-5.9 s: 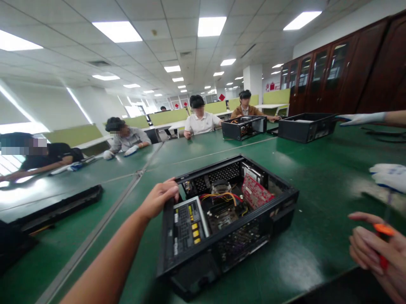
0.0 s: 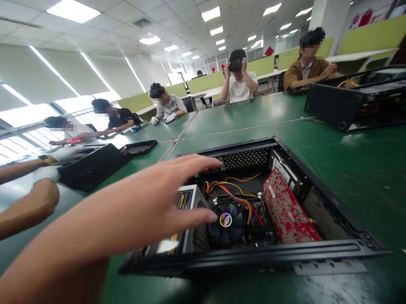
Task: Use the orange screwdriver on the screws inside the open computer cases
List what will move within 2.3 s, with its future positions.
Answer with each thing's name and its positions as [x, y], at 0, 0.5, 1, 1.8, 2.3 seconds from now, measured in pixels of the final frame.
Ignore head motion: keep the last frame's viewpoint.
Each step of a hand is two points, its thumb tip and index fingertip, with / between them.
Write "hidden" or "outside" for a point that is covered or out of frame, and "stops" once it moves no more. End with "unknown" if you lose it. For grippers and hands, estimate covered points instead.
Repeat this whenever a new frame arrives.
orange and black screwdriver: hidden [231, 159] [227, 175] [228, 175] [224, 181]
black computer case with red card: [251, 215] [239, 219] [224, 218] stops
left hand: [208, 219]/[216, 171] [158, 194]/[173, 185] stops

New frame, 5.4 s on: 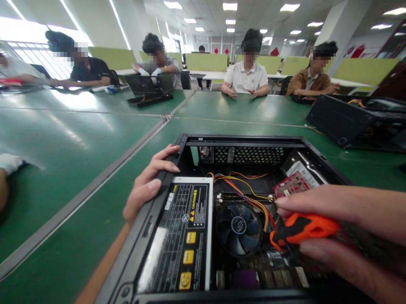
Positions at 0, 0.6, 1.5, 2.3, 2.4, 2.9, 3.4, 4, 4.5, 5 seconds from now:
orange and black screwdriver: [298, 230] [238, 228] [232, 177] [228, 180] [227, 180] [222, 178] hidden outside [358, 259] [313, 252]
black computer case with red card: [244, 226] [243, 227] [247, 227] [248, 226] [248, 226] [249, 226] [238, 215] [256, 234] [228, 215] [201, 208]
left hand: [159, 184]/[176, 173] [159, 186]/[175, 176] [160, 187]/[176, 176] [159, 187]/[175, 177] [159, 187]/[175, 177] [160, 184]/[175, 176] [158, 176]/[170, 171] [268, 241]/[257, 239] [218, 216]/[218, 216] [201, 215]/[195, 216]
right hand: [309, 242]/[278, 209] [245, 236]/[221, 224] [239, 181]/[222, 168] [232, 182]/[217, 170] [232, 182]/[217, 169] [225, 177]/[206, 159] unknown

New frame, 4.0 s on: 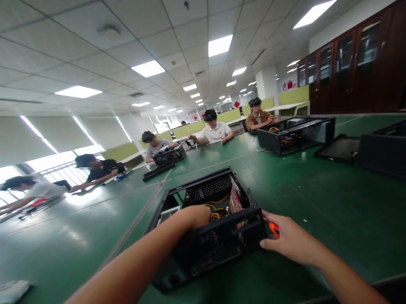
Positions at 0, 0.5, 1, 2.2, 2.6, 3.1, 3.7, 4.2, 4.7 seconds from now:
orange and black screwdriver: [273, 229] [253, 221] [235, 228] hidden hidden [232, 224] [223, 220] [225, 222] [223, 219]
black computer case with red card: [204, 228] [194, 226] [182, 229] [97, 231] [103, 226] stops
left hand: [213, 231]/[209, 233] [186, 226]/[188, 228] [181, 231]/[179, 234] [126, 205]/[124, 209] [185, 215]/[186, 215] [235, 234]/[228, 210] [227, 223]/[226, 224] [229, 226]/[229, 227] [223, 219]/[228, 220]
right hand: [263, 241]/[251, 209] [247, 241]/[237, 207] [226, 244]/[222, 210] [128, 238]/[134, 228] unknown

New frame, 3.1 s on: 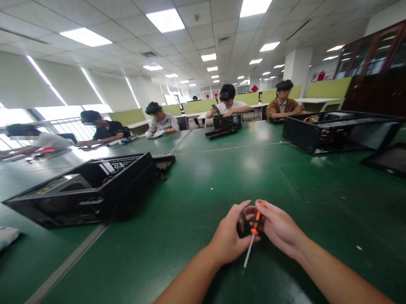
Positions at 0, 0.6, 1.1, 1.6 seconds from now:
orange and black screwdriver: [255, 226] [243, 217] [245, 221] [242, 216]
left hand: [258, 239]/[250, 206] [249, 224]/[245, 224] [251, 228]/[249, 228] [244, 217]/[249, 219]
right hand: [255, 204]/[253, 206] [241, 236]/[239, 233] [243, 237]/[242, 236] [242, 238]/[239, 234]

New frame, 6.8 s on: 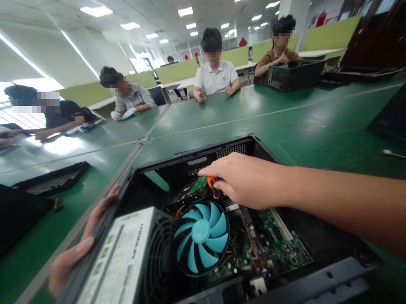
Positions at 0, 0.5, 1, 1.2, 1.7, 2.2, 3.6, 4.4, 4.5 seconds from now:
orange and black screwdriver: [213, 184] [217, 202] [223, 227] [225, 239] [187, 267] outside [162, 303] [156, 212] [159, 209]
black computer case with blue fan: hidden [203, 236] [195, 241] [195, 241] [194, 245] [181, 255] [184, 258] stops

